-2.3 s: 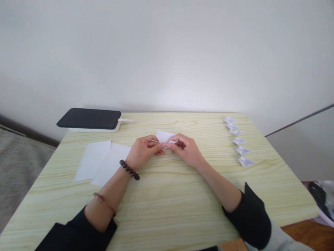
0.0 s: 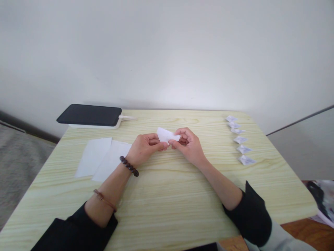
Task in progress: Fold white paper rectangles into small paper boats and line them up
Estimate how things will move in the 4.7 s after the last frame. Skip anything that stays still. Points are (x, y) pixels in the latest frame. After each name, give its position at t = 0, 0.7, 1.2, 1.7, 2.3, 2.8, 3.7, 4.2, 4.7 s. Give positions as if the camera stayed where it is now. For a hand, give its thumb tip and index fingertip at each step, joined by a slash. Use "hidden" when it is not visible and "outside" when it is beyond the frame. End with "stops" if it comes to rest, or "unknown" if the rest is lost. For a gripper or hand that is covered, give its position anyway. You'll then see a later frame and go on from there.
partly folded white paper: (166, 135) (167, 134) (168, 138) (164, 141) (164, 144) (165, 146) (163, 145) (164, 148) (166, 148)
left hand: (170, 144)/(167, 144) (167, 142)/(165, 140) (169, 146)/(167, 143) (161, 133)/(161, 130) (164, 138)/(163, 135) (166, 139)/(166, 141) (163, 135)/(164, 140) (164, 137)/(165, 139) (167, 139)/(166, 140)
right hand: (170, 142)/(174, 136) (173, 140)/(170, 148) (172, 148)/(172, 151) (172, 141)/(171, 135) (172, 142)/(168, 139) (171, 141)/(168, 140) (172, 145)/(162, 141) (172, 145)/(162, 143) (171, 139)/(170, 145)

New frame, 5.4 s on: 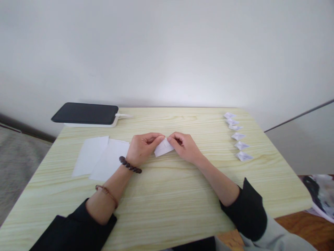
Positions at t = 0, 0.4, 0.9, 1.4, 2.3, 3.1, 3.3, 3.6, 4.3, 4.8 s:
partly folded white paper: (163, 146) (164, 146) (164, 145) (164, 148) (164, 143) (168, 135) (167, 134) (166, 133) (165, 142) (164, 140)
left hand: (164, 138)/(165, 139) (164, 136)/(164, 139) (164, 135)/(164, 143) (165, 138)/(166, 142) (161, 134)/(160, 143) (166, 140)/(166, 148) (165, 140)/(164, 149) (163, 138)/(161, 148) (163, 143)/(163, 135) (162, 142)/(161, 136)
right hand: (168, 139)/(169, 146) (168, 139)/(170, 143) (168, 139)/(169, 141) (168, 141)/(168, 146) (168, 141)/(171, 146) (168, 139)/(175, 146) (168, 140)/(173, 146) (168, 140)/(172, 148) (169, 141)/(169, 137) (170, 140)/(168, 138)

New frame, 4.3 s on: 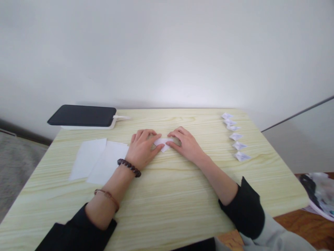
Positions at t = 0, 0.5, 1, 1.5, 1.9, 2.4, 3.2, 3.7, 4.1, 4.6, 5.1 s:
left hand: (161, 145)/(161, 136) (161, 143)/(159, 137) (161, 144)/(158, 139) (160, 145)/(163, 140) (160, 145)/(161, 143) (158, 146)/(157, 145) (155, 144)/(160, 142) (155, 139)/(153, 135) (157, 141)/(160, 138) (159, 144)/(159, 138) (161, 145)/(162, 140)
right hand: (167, 142)/(168, 138) (168, 141)/(166, 140) (168, 141)/(164, 141) (167, 142)/(164, 141) (168, 146)/(162, 143) (171, 148)/(166, 146) (171, 143)/(165, 140) (173, 140)/(170, 140) (169, 141)/(169, 135) (169, 144)/(169, 140) (170, 143)/(167, 138)

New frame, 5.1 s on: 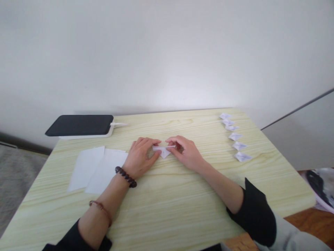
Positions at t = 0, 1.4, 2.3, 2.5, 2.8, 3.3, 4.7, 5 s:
partly folded white paper: (164, 151) (163, 148) (163, 144) stops

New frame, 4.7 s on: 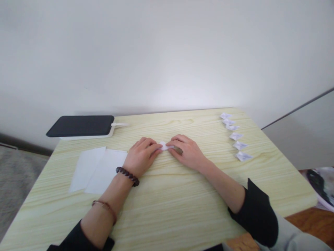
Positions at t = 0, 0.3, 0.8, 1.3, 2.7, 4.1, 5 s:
partly folded white paper: (164, 146) (164, 145) (165, 149) (174, 138) (165, 147) (161, 147) (161, 149)
left hand: (161, 150)/(162, 148) (161, 149)/(163, 149) (161, 150)/(165, 150) (153, 144)/(155, 144) (162, 152)/(165, 144) (163, 149)/(164, 144) (163, 150)/(164, 149)
right hand: (170, 149)/(166, 146) (168, 148)/(165, 147) (166, 151)/(164, 151) (178, 138)/(175, 140) (174, 144)/(170, 142) (168, 150)/(172, 148) (170, 148)/(165, 145)

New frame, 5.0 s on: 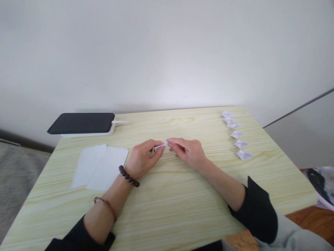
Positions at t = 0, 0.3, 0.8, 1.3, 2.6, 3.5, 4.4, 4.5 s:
partly folded white paper: (161, 146) (164, 145) (166, 145) (166, 142) (163, 145) (164, 144) (157, 158) (156, 160)
left hand: (163, 147)/(164, 146) (163, 148)/(165, 147) (163, 146)/(165, 145) (163, 147)/(165, 144) (164, 148)/(167, 141) (165, 148)/(163, 148) (166, 150)/(166, 158) (165, 151)/(165, 159)
right hand: (170, 146)/(165, 142) (169, 147)/(166, 143) (169, 145)/(168, 145) (171, 145)/(168, 144) (170, 146)/(170, 142) (172, 143)/(172, 137) (169, 156)/(166, 155) (169, 157)/(165, 156)

